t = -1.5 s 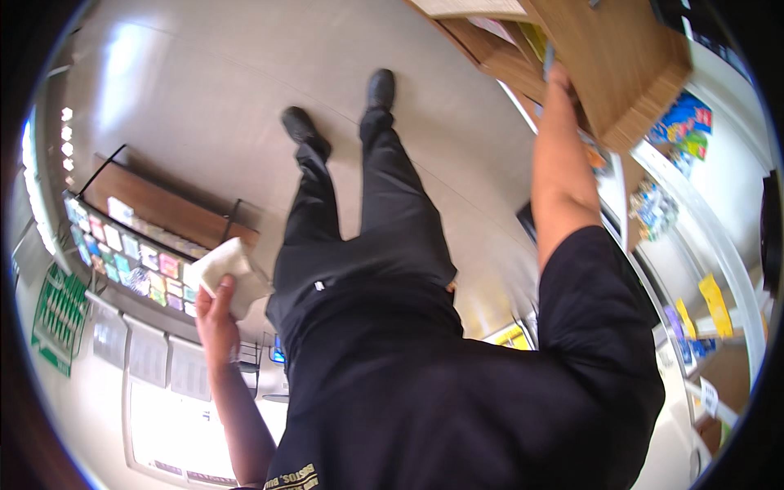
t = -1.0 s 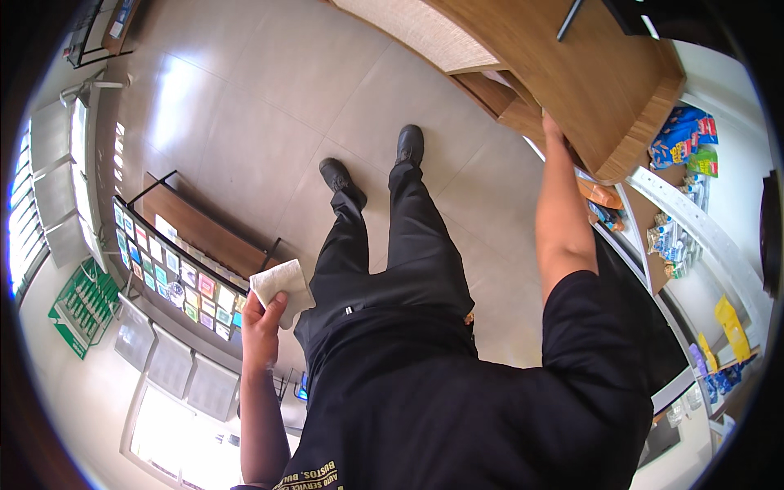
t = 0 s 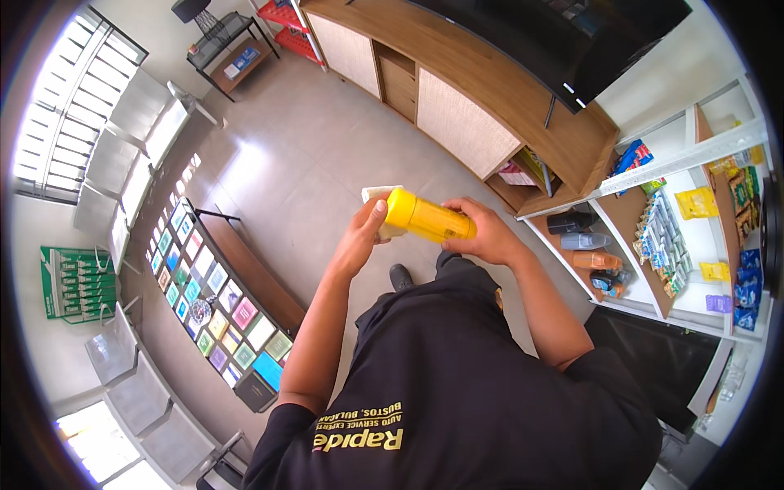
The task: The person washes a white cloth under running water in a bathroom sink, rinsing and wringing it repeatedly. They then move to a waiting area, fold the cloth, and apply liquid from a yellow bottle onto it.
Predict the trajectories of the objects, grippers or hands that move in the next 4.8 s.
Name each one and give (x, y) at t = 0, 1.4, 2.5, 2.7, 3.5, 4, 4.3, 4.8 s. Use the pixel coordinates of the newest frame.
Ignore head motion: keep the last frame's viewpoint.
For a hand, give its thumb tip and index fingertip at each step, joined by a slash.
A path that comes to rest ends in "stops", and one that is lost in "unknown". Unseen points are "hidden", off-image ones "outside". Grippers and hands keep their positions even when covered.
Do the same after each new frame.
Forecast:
folded white cloth: (380, 200) (352, 224) (422, 222) (404, 223) (479, 150) (432, 187) (419, 185) (424, 221)
yellow Clean Cham tube: (439, 222) (449, 224) (445, 285) (439, 284) (385, 231) (346, 184) (352, 186) (348, 200)
yellow tube cap: (401, 207) (331, 266) (342, 257) (384, 289) (371, 271) (353, 236) (366, 239) (361, 250)
left hand: (389, 205)/(390, 197) (311, 254)/(355, 236) (323, 238)/(359, 238) (383, 266)/(411, 266) (346, 238)/(399, 212) (303, 193)/(356, 178) (320, 193)/(367, 180) (334, 212)/(362, 191)
right hand: (445, 247)/(448, 208) (475, 253)/(467, 192) (442, 221)/(424, 208) (425, 220)/(404, 208) (488, 141)/(453, 114) (450, 175)/(439, 174) (425, 209)/(426, 179) (424, 228)/(417, 199)

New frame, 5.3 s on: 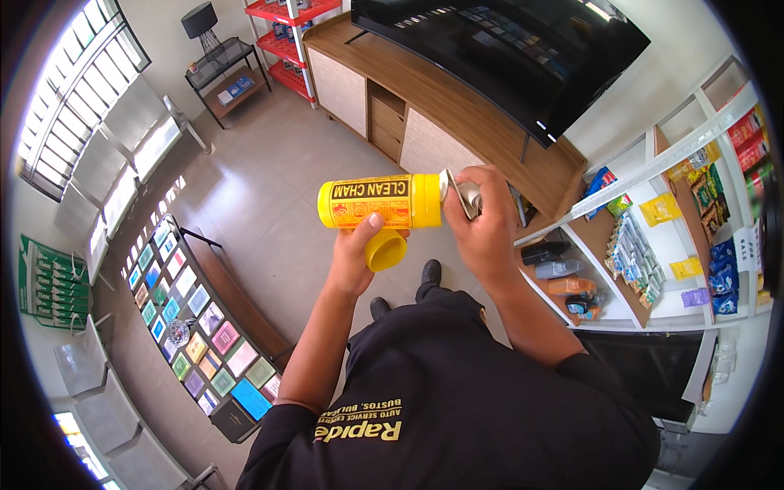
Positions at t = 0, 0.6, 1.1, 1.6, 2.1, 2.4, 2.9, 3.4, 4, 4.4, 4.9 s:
folded white cloth: (458, 194) (435, 204) (434, 201) (402, 186) (376, 174) (373, 172) hidden hidden hidden hidden hidden
yellow Clean Cham tube: (380, 202) (374, 206) (374, 202) (366, 196) (349, 185) (347, 186) (352, 195) (366, 209) (401, 226) (445, 225) (520, 228)
yellow tube cap: (386, 251) (382, 248) (382, 243) (377, 238) (366, 223) (371, 220) (409, 192) (403, 214) (433, 234) (457, 254) hidden
left hand: (375, 214)/(389, 200) (357, 204)/(387, 203) (358, 202)/(386, 201) (351, 195)/(380, 194) (322, 190)/(361, 182) (320, 193)/(360, 183) (344, 189)/(359, 185) (368, 200)/(386, 204) (410, 220)/(416, 227) (454, 227)/(440, 230) (448, 243)/(437, 252)
right hand: (450, 193)/(461, 183) (437, 219)/(427, 197) (427, 214)/(434, 193) (411, 201)/(410, 180) (396, 218)/(402, 194) (368, 244)/(379, 196) (409, 214)/(406, 174) (403, 231)/(393, 197) (417, 251)/(434, 213) (456, 240)/(448, 231) (523, 218)/(522, 229)

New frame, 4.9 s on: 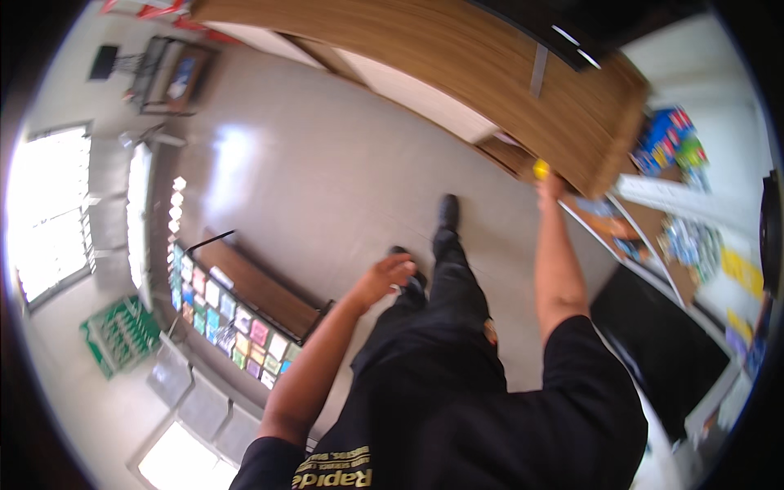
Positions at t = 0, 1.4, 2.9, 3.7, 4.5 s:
beige sliding cabinet door: (419, 98) (424, 91) (478, 131) (445, 150) hidden
left hand: (411, 266)/(408, 260) (404, 272)/(406, 266) (372, 280)/(373, 274) (342, 333)/(343, 319) (512, 435)/(506, 428)
right hand: (545, 158)/(545, 169) (491, 148)/(488, 141) (533, 172)/(528, 179) (436, 175)/(438, 175) outside

